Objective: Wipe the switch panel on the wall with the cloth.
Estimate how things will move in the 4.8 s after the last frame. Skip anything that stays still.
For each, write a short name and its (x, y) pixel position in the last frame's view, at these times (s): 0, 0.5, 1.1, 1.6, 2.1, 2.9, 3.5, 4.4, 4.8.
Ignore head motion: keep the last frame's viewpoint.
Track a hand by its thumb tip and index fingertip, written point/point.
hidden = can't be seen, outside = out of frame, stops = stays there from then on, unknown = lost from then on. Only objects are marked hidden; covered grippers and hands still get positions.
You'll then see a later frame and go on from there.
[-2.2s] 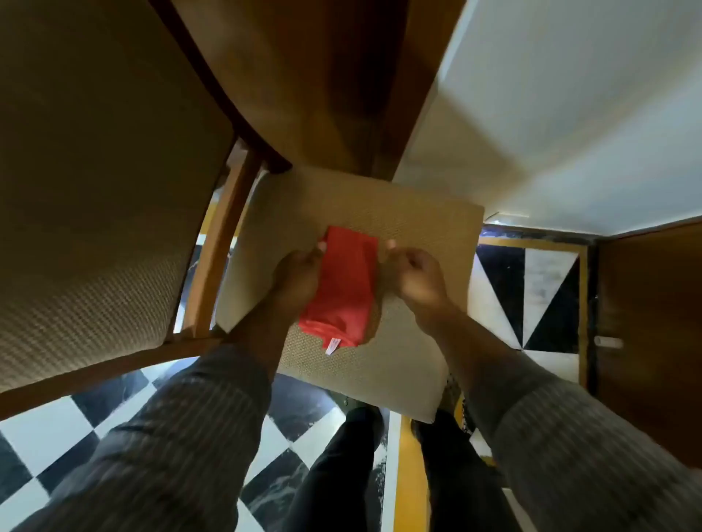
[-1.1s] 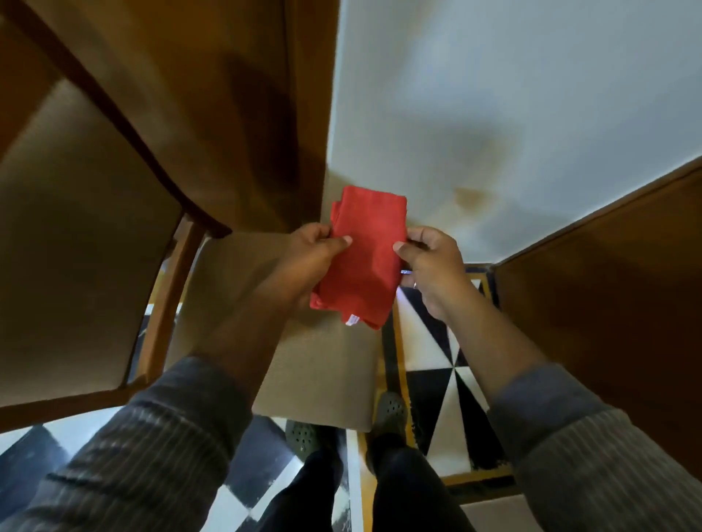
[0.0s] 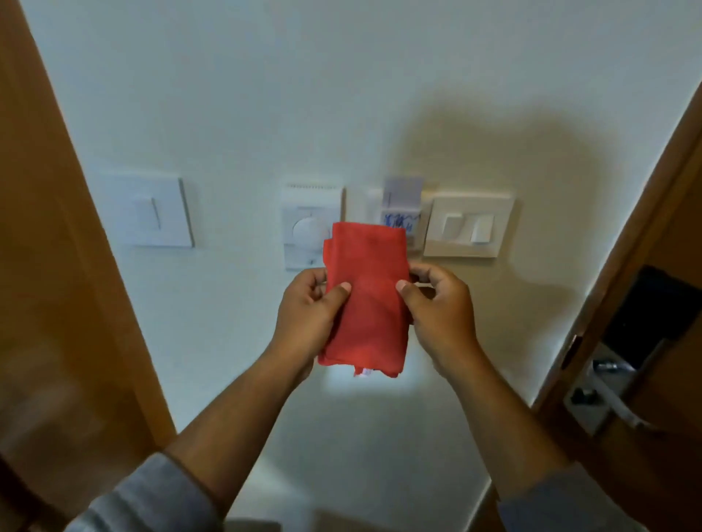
red folded cloth: (367, 298) (393, 244) (395, 239) (399, 234) (398, 229) (397, 246) (397, 238) (402, 239) (417, 257)
left hand: (344, 283)/(344, 277) (377, 238)/(379, 235) (332, 101)/(288, 22) (321, 84)/outside (321, 85)/outside (321, 88)/outside stops
right hand: (401, 277)/(400, 260) (408, 242)/(421, 224) (360, 246)/(376, 194) (362, 244)/(372, 194) (362, 229)/(384, 180) (356, 252)/(359, 212) (362, 236)/(372, 196) (370, 241)/(386, 196) (382, 262)/(383, 226)

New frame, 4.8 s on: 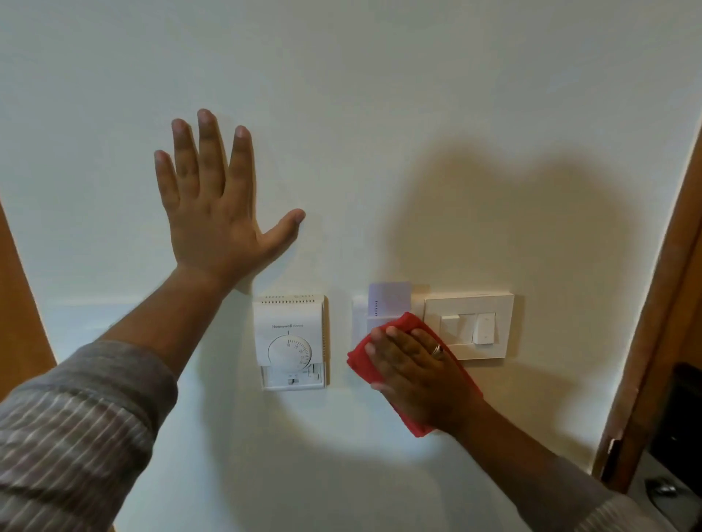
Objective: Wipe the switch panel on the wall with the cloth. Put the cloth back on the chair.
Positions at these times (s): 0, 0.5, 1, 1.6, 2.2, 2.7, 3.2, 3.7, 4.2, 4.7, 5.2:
red folded cloth: (412, 371) (402, 377) (388, 369) (386, 371) (388, 368) (380, 358) (377, 367) (379, 380) outside outside outside
left hand: (295, 202)/(231, 127) (297, 201)/(231, 126) (296, 202)/(230, 127) (297, 202)/(231, 127) (298, 204)/(232, 127) (297, 205)/(232, 128) (296, 206)/(232, 130) (302, 282)/(249, 232) (158, 520)/(193, 504) outside outside
right hand: (374, 372)/(371, 335) (366, 374)/(385, 327) (346, 375)/(337, 336) (344, 378)/(337, 340) (359, 362)/(367, 322) (342, 350)/(350, 304) (393, 328)/(416, 305) (386, 337)/(400, 342) (228, 484)/(246, 473) outside outside

